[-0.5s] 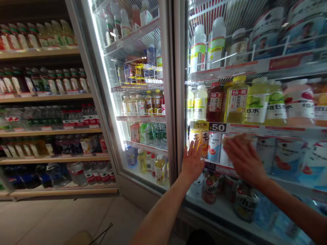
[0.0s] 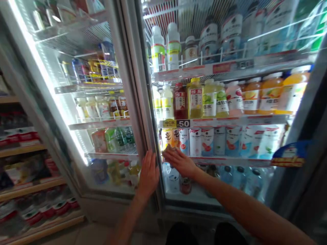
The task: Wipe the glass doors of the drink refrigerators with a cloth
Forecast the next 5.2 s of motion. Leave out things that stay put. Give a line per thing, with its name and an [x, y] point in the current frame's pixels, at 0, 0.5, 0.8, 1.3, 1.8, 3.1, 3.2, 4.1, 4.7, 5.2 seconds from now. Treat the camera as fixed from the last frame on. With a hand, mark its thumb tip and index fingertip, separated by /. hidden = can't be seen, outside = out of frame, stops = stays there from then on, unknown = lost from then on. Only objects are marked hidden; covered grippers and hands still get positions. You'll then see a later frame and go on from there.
beige cleaning cloth: [169, 151] [217, 127] [219, 136] [283, 138] [252, 140] [260, 125] [250, 125] [217, 126] [182, 134] [166, 121]
left hand: [156, 165]/[155, 152] [182, 162]/[183, 150] [196, 162]/[200, 150] [204, 156]/[209, 145] [209, 154]/[210, 142] [201, 152]/[202, 140] [197, 148]/[195, 137] [185, 146]/[182, 134] [173, 147]/[168, 134] [165, 147]/[160, 134]
right hand: [171, 158]/[163, 154] [209, 148]/[204, 138] [214, 152]/[207, 143] [259, 148]/[270, 137] [249, 150]/[254, 139] [238, 141]/[243, 128] [235, 139]/[241, 127] [208, 142]/[206, 131] [184, 144]/[175, 138] [165, 139]/[158, 131]

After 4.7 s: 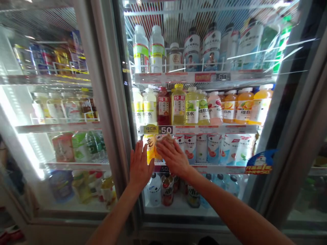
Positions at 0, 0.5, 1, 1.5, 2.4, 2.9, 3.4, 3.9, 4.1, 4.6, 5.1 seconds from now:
beige cleaning cloth: [163, 142] [146, 126] [171, 113] [253, 99] [238, 87] [253, 73] [280, 53] [224, 63] [268, 47] [205, 61] [178, 21]
left hand: [153, 157]/[146, 143] [143, 157]/[135, 142] [147, 142]/[140, 128] [163, 121]/[153, 106] [160, 122]/[153, 106] [157, 91]/[146, 71] [157, 93]/[146, 72] [156, 93]/[146, 71] [154, 94]/[145, 71] [206, 76]/[208, 57] [191, 45]/[183, 21]
right hand: [165, 153]/[155, 146] [144, 147]/[136, 138] [167, 131]/[159, 122] [229, 116]/[241, 99] [231, 105]/[239, 86] [232, 93]/[240, 71] [248, 73]/[270, 43] [215, 84]/[220, 57] [237, 72]/[253, 42] [230, 53]/[246, 19] [229, 50]/[240, 25]

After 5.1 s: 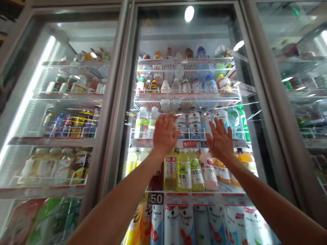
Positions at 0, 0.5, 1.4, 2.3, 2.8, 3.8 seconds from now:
beige cleaning cloth: [169, 118] [161, 114] [238, 126] [217, 164] [196, 161] [163, 212]
left hand: [178, 131]/[172, 118] [168, 126]/[165, 115] [237, 136]/[245, 127] [213, 173]/[225, 166] [191, 177]/[201, 168] [152, 215]/[167, 210]
right hand: [207, 134]/[209, 121] [210, 134]/[212, 121] [268, 139]/[267, 125] [229, 154]/[229, 139] [223, 163]/[222, 148] [213, 171]/[208, 157]

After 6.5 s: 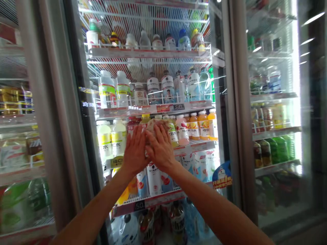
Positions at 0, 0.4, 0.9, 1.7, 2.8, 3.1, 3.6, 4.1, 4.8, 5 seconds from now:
beige cleaning cloth: [156, 127] [216, 117] [212, 108] [218, 140] [172, 177] [169, 168] [135, 189] [146, 172] [180, 171] [217, 164]
left hand: [154, 148]/[146, 129] [145, 151]/[135, 136] unknown
right hand: [145, 144]/[144, 129] [203, 124]/[206, 111] [200, 119]/[205, 105] [203, 152]/[206, 140] [175, 188]/[166, 181] [172, 183]/[163, 174] [137, 203]/[126, 197] [146, 203]/[136, 194] [181, 193]/[173, 184] [204, 173]/[205, 162]

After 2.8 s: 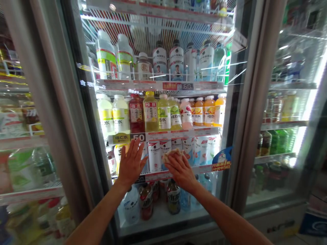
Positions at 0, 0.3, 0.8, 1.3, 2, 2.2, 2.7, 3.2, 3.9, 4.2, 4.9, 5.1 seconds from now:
beige cleaning cloth: [174, 156] [172, 147] [137, 163] [148, 149] [182, 152] [221, 148] [216, 146] [192, 159] [199, 145] [213, 137] [219, 125] [202, 132]
left hand: [145, 156]/[143, 143] [137, 161]/[130, 149] [115, 183]/[113, 171] [111, 188]/[105, 176] [150, 171]/[150, 159] [154, 169]/[153, 158] [154, 168]/[152, 157] [153, 165]/[148, 152] [154, 156]/[148, 142] [154, 155]/[148, 142] [151, 153]/[144, 139] [148, 148]/[139, 133]
right hand: [176, 166]/[168, 158] [173, 161]/[166, 152] [139, 176]/[128, 170] [147, 176]/[138, 168] [180, 171]/[174, 163] [206, 155]/[209, 145] [205, 159]/[209, 149] [195, 168]/[190, 160] [197, 155]/[197, 147] [204, 149]/[207, 139] [207, 139]/[215, 128] [197, 144]/[198, 133]

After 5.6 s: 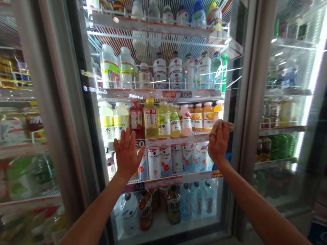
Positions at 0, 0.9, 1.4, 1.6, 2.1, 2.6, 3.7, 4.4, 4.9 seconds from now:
beige cleaning cloth: [222, 126] [199, 126] [226, 112] [202, 113] [222, 97] [211, 82] [201, 74] [159, 93] [137, 102]
left hand: [143, 148]/[134, 133] [143, 147]/[133, 133] [146, 133]/[136, 116] [144, 131]/[135, 113] [144, 129]/[135, 111] [137, 116]/[128, 99] [135, 117]/[128, 98] [159, 101]/[159, 89] [136, 110]/[142, 95]
right hand: [208, 140]/[216, 128] [199, 136]/[200, 124] [213, 124]/[221, 110] [202, 125]/[203, 111] [210, 108]/[213, 92] [199, 98]/[204, 80] [187, 89]/[191, 69] [192, 102]/[196, 84] [190, 102]/[194, 85]

